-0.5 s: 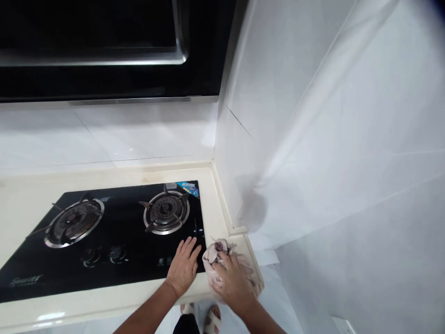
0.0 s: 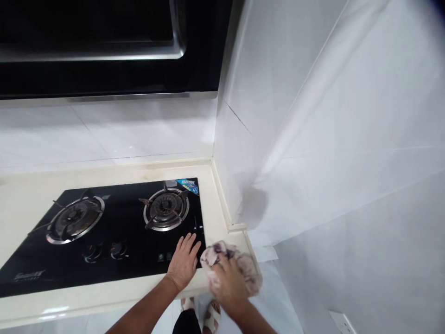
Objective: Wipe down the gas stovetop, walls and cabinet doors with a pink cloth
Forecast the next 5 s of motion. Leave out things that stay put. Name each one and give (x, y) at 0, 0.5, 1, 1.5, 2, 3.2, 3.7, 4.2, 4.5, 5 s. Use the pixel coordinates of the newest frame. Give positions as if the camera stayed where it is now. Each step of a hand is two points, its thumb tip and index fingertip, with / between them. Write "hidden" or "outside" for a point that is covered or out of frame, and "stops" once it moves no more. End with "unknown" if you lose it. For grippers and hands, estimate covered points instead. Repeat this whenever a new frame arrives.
pink cloth: (229, 265) (212, 250) (195, 236) (192, 252) (179, 265) (251, 269) (215, 240) (248, 248) (269, 254) (223, 264)
left hand: (192, 255)/(200, 243) (192, 256)/(200, 244) (154, 285)/(165, 275) (109, 284)/(118, 275) stops

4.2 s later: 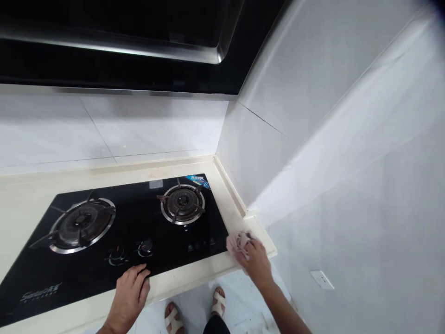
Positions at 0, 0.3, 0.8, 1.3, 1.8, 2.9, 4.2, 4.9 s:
pink cloth: (263, 227) (280, 229) (244, 244) (212, 235) (209, 244) (209, 270) hidden (115, 243)
left hand: (147, 280)/(149, 273) (147, 281)/(150, 273) (146, 281)/(151, 274) (145, 283)/(151, 276) (143, 285)/(151, 277) (145, 289)/(154, 277) outside outside

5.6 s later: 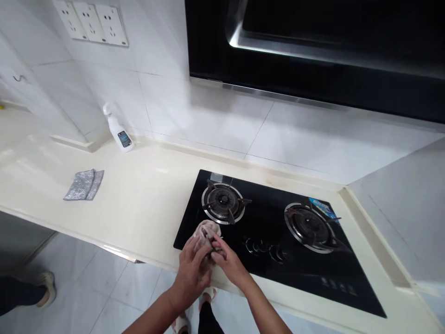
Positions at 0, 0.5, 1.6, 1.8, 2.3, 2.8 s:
pink cloth: (207, 240) (213, 240) (193, 231) (188, 227) (181, 258) (229, 266)
left hand: (205, 269)/(210, 247) (211, 249)/(217, 236) (188, 229)/(195, 217) (190, 226)/(189, 213) (179, 271)/(181, 251) (229, 285)/(234, 266)
right hand: (213, 255)/(213, 236) (255, 276)/(257, 265) (258, 277)/(256, 265) stops

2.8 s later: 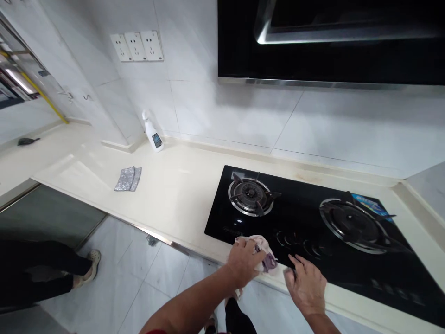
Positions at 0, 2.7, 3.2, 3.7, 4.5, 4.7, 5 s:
pink cloth: (259, 252) outside (355, 331) (282, 275) (263, 259) (267, 248) (243, 243)
left hand: (260, 270)/(265, 253) outside outside/(345, 315) (241, 317)/(230, 308) (213, 305)/(210, 299) (194, 300)/(193, 294) (186, 283)/(188, 278)
right hand: (291, 269)/(290, 257) outside unknown

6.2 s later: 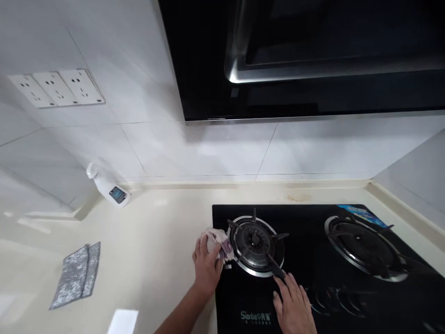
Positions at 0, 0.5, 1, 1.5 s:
pink cloth: (217, 245) (221, 199) (165, 196) (171, 206)
left hand: (216, 256)/(220, 243) (225, 206)/(222, 199) (168, 201)/(165, 198) (173, 210)/(172, 202)

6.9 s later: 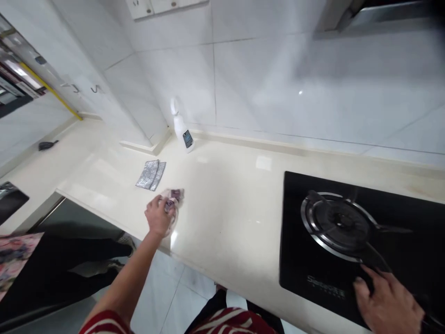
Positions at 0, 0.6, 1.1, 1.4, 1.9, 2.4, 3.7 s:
pink cloth: (170, 206) (261, 233) (259, 293) (258, 307) outside (390, 292) outside
left hand: (173, 207)/(169, 199) (265, 245)/(266, 233) (270, 309)/(266, 294) (269, 288)/(266, 289) (344, 332)/(337, 305) (185, 225)/(185, 215) (181, 224)/(180, 219)
right hand: (360, 278)/(363, 266) (361, 276)/(363, 265) (360, 275)/(360, 262) (362, 296)/(361, 280) outside/(407, 319) (361, 281)/(382, 272) outside

